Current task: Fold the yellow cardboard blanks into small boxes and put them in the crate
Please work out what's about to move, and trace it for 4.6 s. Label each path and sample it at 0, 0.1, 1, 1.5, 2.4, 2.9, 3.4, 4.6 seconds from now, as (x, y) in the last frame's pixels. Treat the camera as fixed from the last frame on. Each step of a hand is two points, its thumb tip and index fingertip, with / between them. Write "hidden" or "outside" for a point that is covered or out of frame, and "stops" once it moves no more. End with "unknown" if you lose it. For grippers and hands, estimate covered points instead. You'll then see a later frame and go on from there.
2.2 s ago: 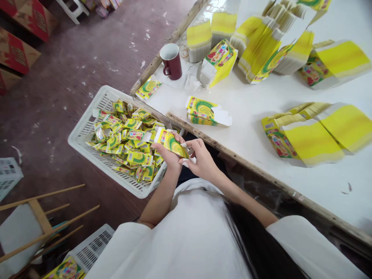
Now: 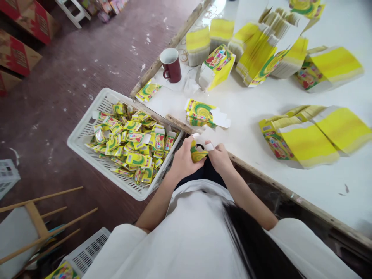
yellow cardboard box blank: (199, 151) (202, 154) (192, 148) (191, 148) (135, 140) hidden hidden hidden
yellow cardboard box blank: (205, 112) (205, 112) (205, 112) (205, 112) (202, 110) (199, 115) (177, 136) (198, 141)
left hand: (205, 158)/(197, 137) (205, 159)/(202, 139) (196, 157)/(190, 143) (193, 158)/(188, 141) (159, 146)/(138, 137) (189, 141)/(184, 130) (174, 137)/(178, 131) (199, 151)/(200, 138)
right hand: (205, 138)/(203, 127) (201, 142)/(194, 133) (200, 153)/(190, 150) (197, 156)/(195, 153) (209, 121)/(211, 115) (199, 134)/(208, 127) (185, 147)/(191, 142) (200, 136)/(190, 129)

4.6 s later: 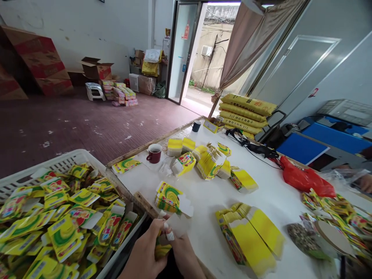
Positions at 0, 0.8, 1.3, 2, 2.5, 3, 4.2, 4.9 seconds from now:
yellow cardboard box blank: (173, 198) (173, 198) (172, 196) (172, 197) (147, 224) (153, 227) (167, 239) (158, 236)
left hand: (163, 251)/(167, 231) (157, 252)/(164, 228) (114, 221)/(125, 221) (155, 226)/(153, 224) (156, 221)/(156, 219) (148, 223)/(148, 220) (171, 252)/(164, 227) (156, 246)/(159, 228)
right hand: (168, 230)/(159, 217) (162, 256)/(158, 243) (183, 207)/(182, 202) (182, 209)/(180, 203) (156, 247)/(159, 234) (151, 243)/(160, 234) (165, 229)/(163, 214) (167, 243)/(154, 233)

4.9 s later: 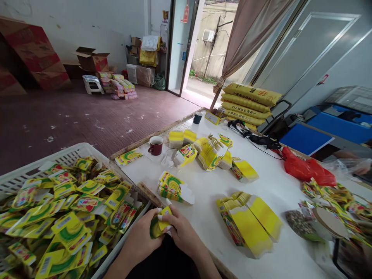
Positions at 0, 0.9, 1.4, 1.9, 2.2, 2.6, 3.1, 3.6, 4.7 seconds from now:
yellow cardboard box blank: (162, 222) (101, 185) hidden hidden hidden hidden hidden hidden hidden
yellow cardboard box blank: (175, 188) (175, 188) (176, 186) (177, 185) (177, 185) (178, 186) (179, 184) (178, 182) (154, 213)
left hand: (160, 230)/(162, 215) (118, 196)/(107, 193) (147, 207)/(146, 204) (118, 224)/(98, 214) (101, 193)/(80, 188) (104, 184)/(95, 181) (98, 231)/(96, 222) (118, 256)/(119, 252) (137, 245)/(139, 209)
right hand: (170, 228)/(158, 219) (177, 207)/(179, 197) (189, 196)/(191, 193) (185, 198)/(185, 190) (183, 196)/(185, 190) (183, 196)/(186, 192) (182, 196)/(187, 191) (180, 193)/(188, 190) (165, 223)/(168, 218)

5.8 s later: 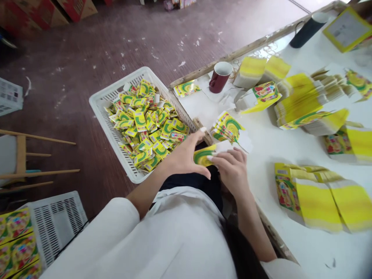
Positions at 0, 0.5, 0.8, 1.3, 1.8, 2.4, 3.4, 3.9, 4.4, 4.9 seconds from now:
yellow cardboard box blank: (210, 154) (219, 158) (216, 153) (214, 155) (185, 136) stops
yellow cardboard box blank: (232, 129) (232, 129) (232, 129) (232, 129) (230, 127) (231, 127) (201, 147) (206, 147) (213, 157) (214, 160)
left hand: (213, 175)/(208, 135) (210, 169)/(215, 153) (203, 162)/(207, 142) (207, 165)/(208, 148) (187, 138)/(184, 138) (204, 151)/(201, 147) (203, 142)/(200, 143) (198, 139)/(198, 138) (210, 170)/(212, 149) (212, 167)/(211, 154)
right hand: (218, 161)/(209, 162) (218, 153)/(208, 144) (217, 159)/(213, 144) (208, 164)/(211, 151) (237, 141)/(240, 137) (233, 138)/(240, 135) (199, 162)/(207, 155) (219, 156)/(216, 154) (218, 157)/(229, 141) (207, 158)/(206, 143)

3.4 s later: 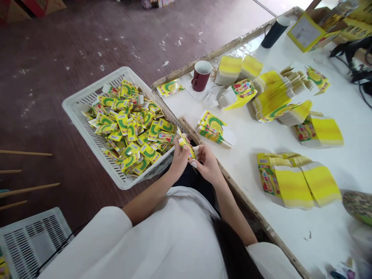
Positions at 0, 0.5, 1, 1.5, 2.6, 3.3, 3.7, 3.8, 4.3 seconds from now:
yellow cardboard box blank: (187, 146) (191, 145) (198, 154) (200, 156) (152, 131) (147, 128) stops
yellow cardboard box blank: (216, 128) (216, 128) (216, 128) (216, 128) (214, 125) (208, 127) (184, 145) (194, 146) (199, 150)
left hand: (188, 141)/(186, 142) (183, 138)/(184, 136) (198, 167)/(198, 147) (200, 164)/(198, 151) (153, 129)/(154, 132) (190, 141)/(188, 139) (182, 139)/(184, 140) (190, 144)/(187, 142) (198, 166)/(195, 143)
right hand: (186, 161)/(193, 153) (205, 153)/(202, 150) (203, 154)/(213, 137) (194, 156)/(192, 141) (213, 137)/(217, 133) (205, 142)/(213, 139) (187, 157)/(195, 150) (195, 153)/(198, 151) (201, 155)/(201, 147)

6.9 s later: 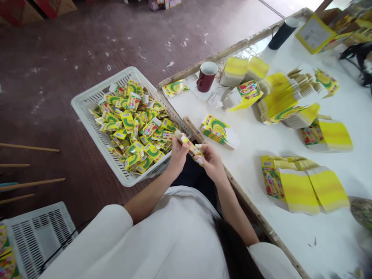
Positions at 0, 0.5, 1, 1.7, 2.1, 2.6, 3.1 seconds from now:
yellow cardboard box blank: (191, 147) (199, 152) (207, 156) (201, 154) (153, 126) (145, 106) (145, 106)
yellow cardboard box blank: (219, 130) (219, 130) (219, 130) (219, 130) (218, 128) (218, 129) (187, 145)
left hand: (188, 141)/(186, 139) (200, 172)/(196, 134) (202, 167)/(205, 152) (197, 164)/(199, 147) (161, 129)/(160, 130) (194, 147)/(188, 141) unknown
right hand: (194, 156)/(198, 148) (209, 155)/(202, 160) (205, 152)/(200, 140) (202, 163)/(201, 155) (223, 138)/(227, 135) (220, 138)/(227, 135) (190, 158)/(195, 150)

